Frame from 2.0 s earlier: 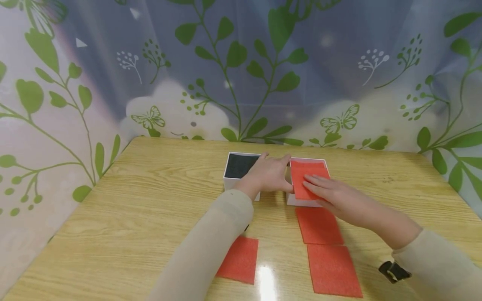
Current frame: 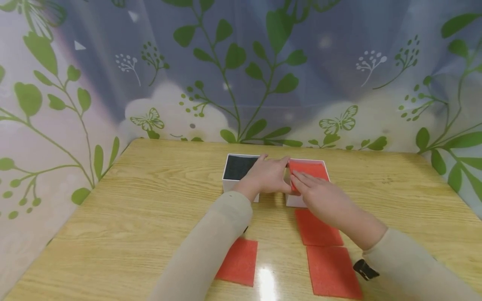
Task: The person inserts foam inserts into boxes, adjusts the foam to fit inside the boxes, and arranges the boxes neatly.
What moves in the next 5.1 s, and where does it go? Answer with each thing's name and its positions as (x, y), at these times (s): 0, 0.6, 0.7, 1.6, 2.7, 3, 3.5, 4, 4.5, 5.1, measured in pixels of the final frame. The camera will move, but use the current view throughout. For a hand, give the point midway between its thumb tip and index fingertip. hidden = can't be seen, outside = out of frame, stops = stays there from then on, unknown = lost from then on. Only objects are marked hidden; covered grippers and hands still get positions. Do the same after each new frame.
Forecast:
right hand: (295, 185) (296, 184) (295, 183) (303, 201) (302, 202) (309, 192) (309, 186) (308, 186) (308, 185) (310, 191)

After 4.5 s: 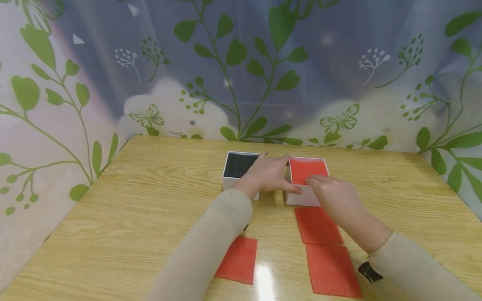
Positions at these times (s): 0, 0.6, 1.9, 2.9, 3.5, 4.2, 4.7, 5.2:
right hand: (309, 183) (310, 190) (323, 190) (314, 190) (298, 188) (296, 181) (291, 180) (293, 179)

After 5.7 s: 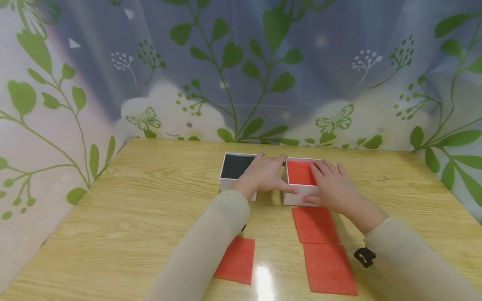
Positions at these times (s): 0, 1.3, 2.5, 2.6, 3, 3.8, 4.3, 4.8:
right hand: (305, 180) (306, 186) (294, 187) (300, 186) (309, 187) (310, 186) (304, 192) (288, 214)

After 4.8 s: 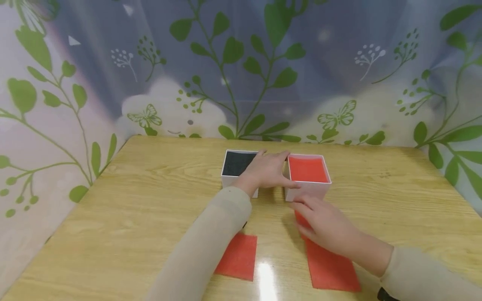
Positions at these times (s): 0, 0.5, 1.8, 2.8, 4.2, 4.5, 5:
red foam square: (237, 256) (237, 256) (236, 256) (262, 255) (301, 227) (304, 214) (311, 189)
right hand: (290, 212) (264, 238) (232, 262) (257, 253) (294, 226) (297, 213) (309, 192)

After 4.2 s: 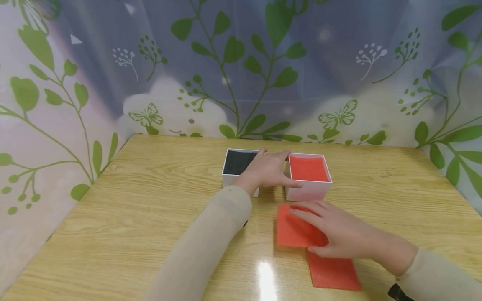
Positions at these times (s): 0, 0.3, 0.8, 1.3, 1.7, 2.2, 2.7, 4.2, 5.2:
red foam square: (301, 226) (304, 213) (311, 189) (311, 180) (310, 174) (309, 172) (309, 170) stops
right hand: (294, 225) (298, 213) (309, 191) (310, 189) (312, 185) (311, 184) (311, 183) (302, 192) (296, 185)

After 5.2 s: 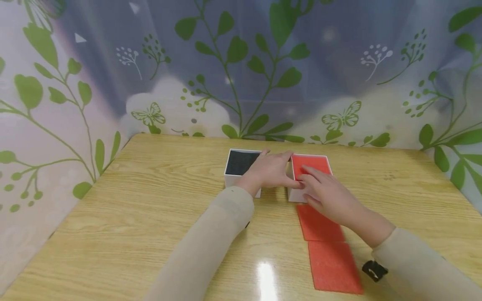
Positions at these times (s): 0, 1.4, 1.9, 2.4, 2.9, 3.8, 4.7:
right hand: (299, 186) (292, 162) (319, 165) (321, 168) (328, 180) (329, 176) (325, 169)

